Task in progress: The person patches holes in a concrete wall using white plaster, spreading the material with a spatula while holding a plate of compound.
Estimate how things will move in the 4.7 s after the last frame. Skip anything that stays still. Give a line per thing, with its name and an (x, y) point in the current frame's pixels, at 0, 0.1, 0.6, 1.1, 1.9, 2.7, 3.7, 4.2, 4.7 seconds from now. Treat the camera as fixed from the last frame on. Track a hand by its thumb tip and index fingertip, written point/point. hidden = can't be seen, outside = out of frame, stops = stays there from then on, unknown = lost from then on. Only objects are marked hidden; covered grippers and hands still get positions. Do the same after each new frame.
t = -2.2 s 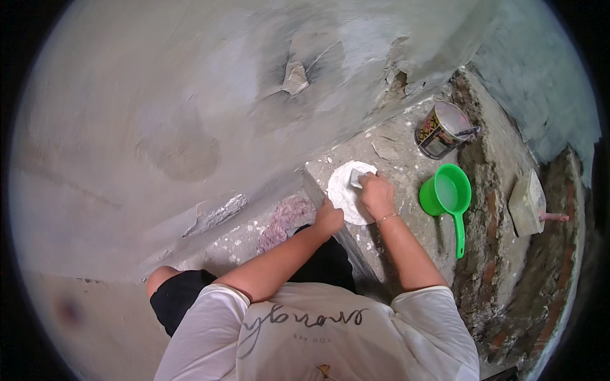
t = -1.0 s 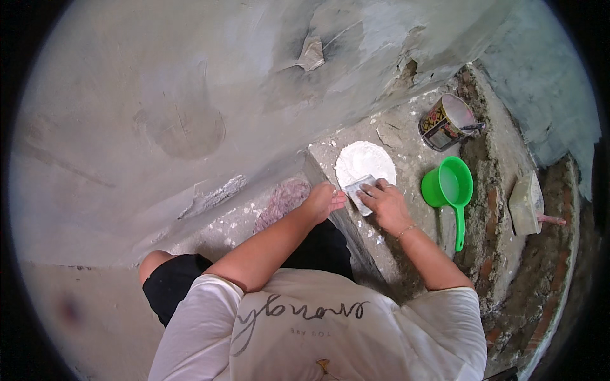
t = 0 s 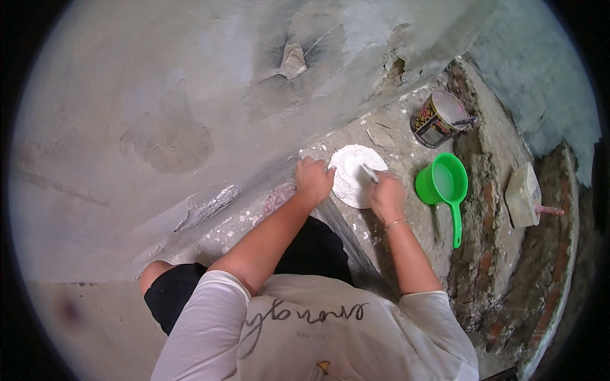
flat metal plaster spatula: (370, 173) (388, 176) (384, 173) (395, 186) (352, 150) (372, 160) (364, 122) (266, 123) (297, 52)
round white container of plaster: (357, 176) (357, 176) (357, 176) (359, 183) (346, 185) (352, 186) (340, 203) stops
left hand: (335, 172)/(324, 167) (333, 169)/(324, 167) (334, 172)/(318, 174) (339, 166)/(328, 173) (321, 187)/(324, 194) (326, 175)/(335, 185) (310, 170)/(314, 181) (241, 202)/(247, 209) (245, 199)/(252, 206)
right hand: (372, 179)/(375, 177) (390, 182)/(391, 180) (390, 168)/(387, 171) (401, 180)/(398, 182) (354, 144)/(354, 146) (373, 162)/(374, 162) (371, 127)/(369, 119) (272, 145)/(266, 115) (309, 75)/(294, 42)

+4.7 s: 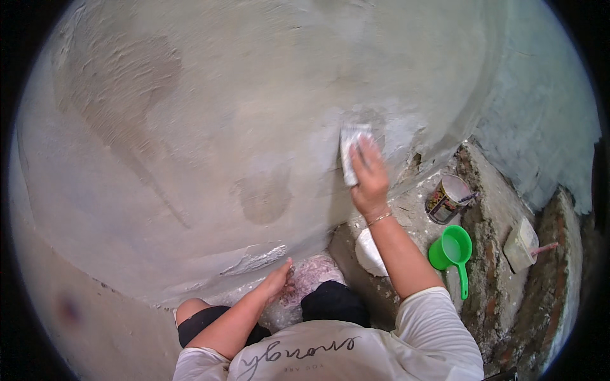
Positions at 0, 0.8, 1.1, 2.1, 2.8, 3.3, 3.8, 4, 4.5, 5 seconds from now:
flat metal plaster spatula: (355, 152) (342, 205) (369, 164) (362, 186) (364, 195) (348, 218) (356, 210) (398, 174) (348, 223) (358, 221)
left hand: (290, 259)/(290, 268) (293, 258)/(295, 267) (294, 258)/(295, 266) (287, 256)/(290, 262) (269, 243)/(285, 255) (270, 244)/(285, 256) (277, 251)/(289, 260) stops
right hand: (359, 168)/(355, 146) (342, 222)/(342, 199) (378, 161)/(375, 154) (369, 210)/(366, 181) (363, 210)/(366, 184) (350, 233)/(351, 214) (359, 210)/(358, 202) (385, 188)/(393, 174) (352, 239)/(350, 216) (355, 232)/(358, 208)

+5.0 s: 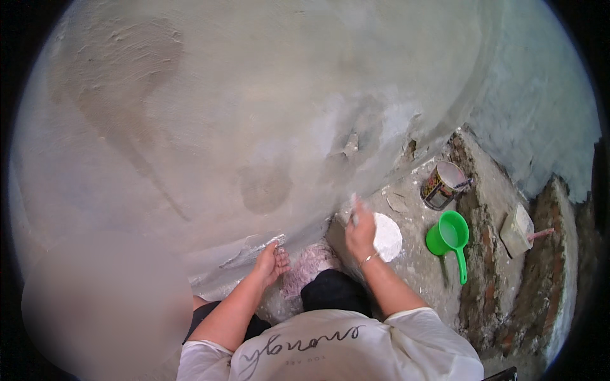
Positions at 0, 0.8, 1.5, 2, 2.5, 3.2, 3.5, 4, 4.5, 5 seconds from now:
flat metal plaster spatula: (355, 208) (424, 265) (421, 276) (420, 273) (418, 273) (419, 275) (418, 274) (417, 276) stops
left hand: (275, 241)/(286, 250) (293, 235)/(314, 241) (348, 256)/(354, 218) (235, 262)/(237, 262) (239, 261)/(239, 257) (238, 262)/(245, 264) (231, 246)/(241, 240) (300, 233)/(303, 244) (336, 218)/(343, 230) (341, 217)/(338, 236)
right hand: (352, 219)/(354, 195) (422, 282)/(427, 261) (419, 292)/(426, 272) (420, 289)/(425, 269) (419, 288)/(424, 269) (419, 290)/(424, 270) (415, 291)/(423, 271) (413, 293)/(422, 273) (415, 296)/(423, 276) (413, 294)/(418, 273)

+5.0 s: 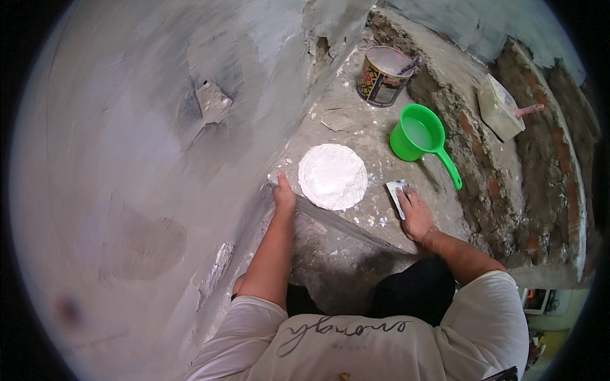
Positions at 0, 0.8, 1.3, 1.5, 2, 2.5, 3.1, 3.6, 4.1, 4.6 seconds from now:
flat metal plaster spatula: (396, 198) (329, 179) (326, 174) (321, 152) (318, 169) (319, 193) (266, 115) (267, 154) (259, 158) (247, 159)
left hand: (278, 169)/(288, 186) (270, 173)/(275, 181) (297, 182)/(292, 182) (302, 189)/(286, 185) (299, 183)/(290, 186) (300, 187)/(293, 188) (292, 176)/(298, 181) (292, 174)/(299, 177) (291, 179)/(296, 183) (290, 176)/(293, 178)
right hand: (404, 215)/(399, 191) (338, 181)/(338, 180) (334, 173)/(334, 172) (328, 157)/(330, 157) (328, 175)/(322, 171) (334, 199)/(326, 195) (263, 133)/(274, 98) (272, 165)/(262, 127) (259, 169)/(245, 133) (269, 182)/(246, 145)

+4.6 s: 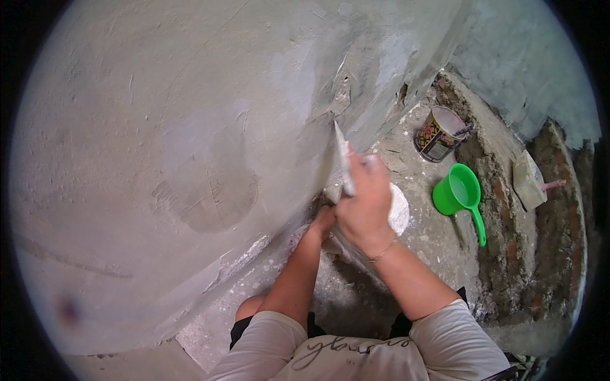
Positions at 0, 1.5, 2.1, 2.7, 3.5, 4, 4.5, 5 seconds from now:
flat metal plaster spatula: (343, 157) (381, 113) (427, 90) (390, 76) (353, 181) (340, 200) (403, 194) (387, 206)
left hand: (342, 198)/(341, 203) (338, 200)/(336, 205) (349, 202)/(344, 208) (351, 201)/(347, 207) (342, 200)/(339, 204) (342, 200)/(338, 202) (340, 200)/(333, 205) (356, 217)/(335, 207)
right hand: (353, 185)/(350, 145) (388, 118)/(380, 109) (414, 107)/(421, 95) (395, 95)/(394, 63) (360, 196)/(355, 164) (357, 216)/(342, 190) (411, 201)/(413, 200) (390, 211)/(385, 208)

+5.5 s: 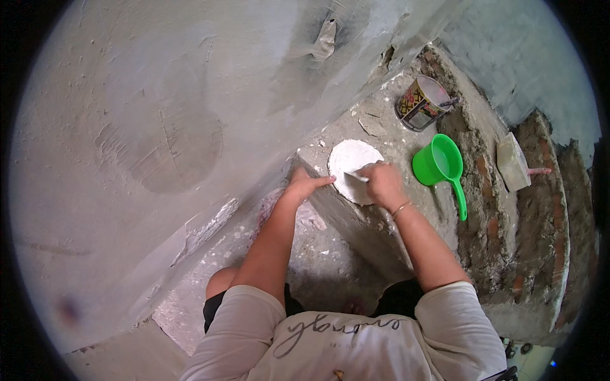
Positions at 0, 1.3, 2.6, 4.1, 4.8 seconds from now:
flat metal plaster spatula: (356, 176) (361, 169) (330, 53) (358, 86) (390, 87)
right hand: (368, 176)/(360, 174) (365, 176)/(365, 175) (318, 74)/(342, 38) (365, 116)/(360, 76) (382, 97)/(379, 56)

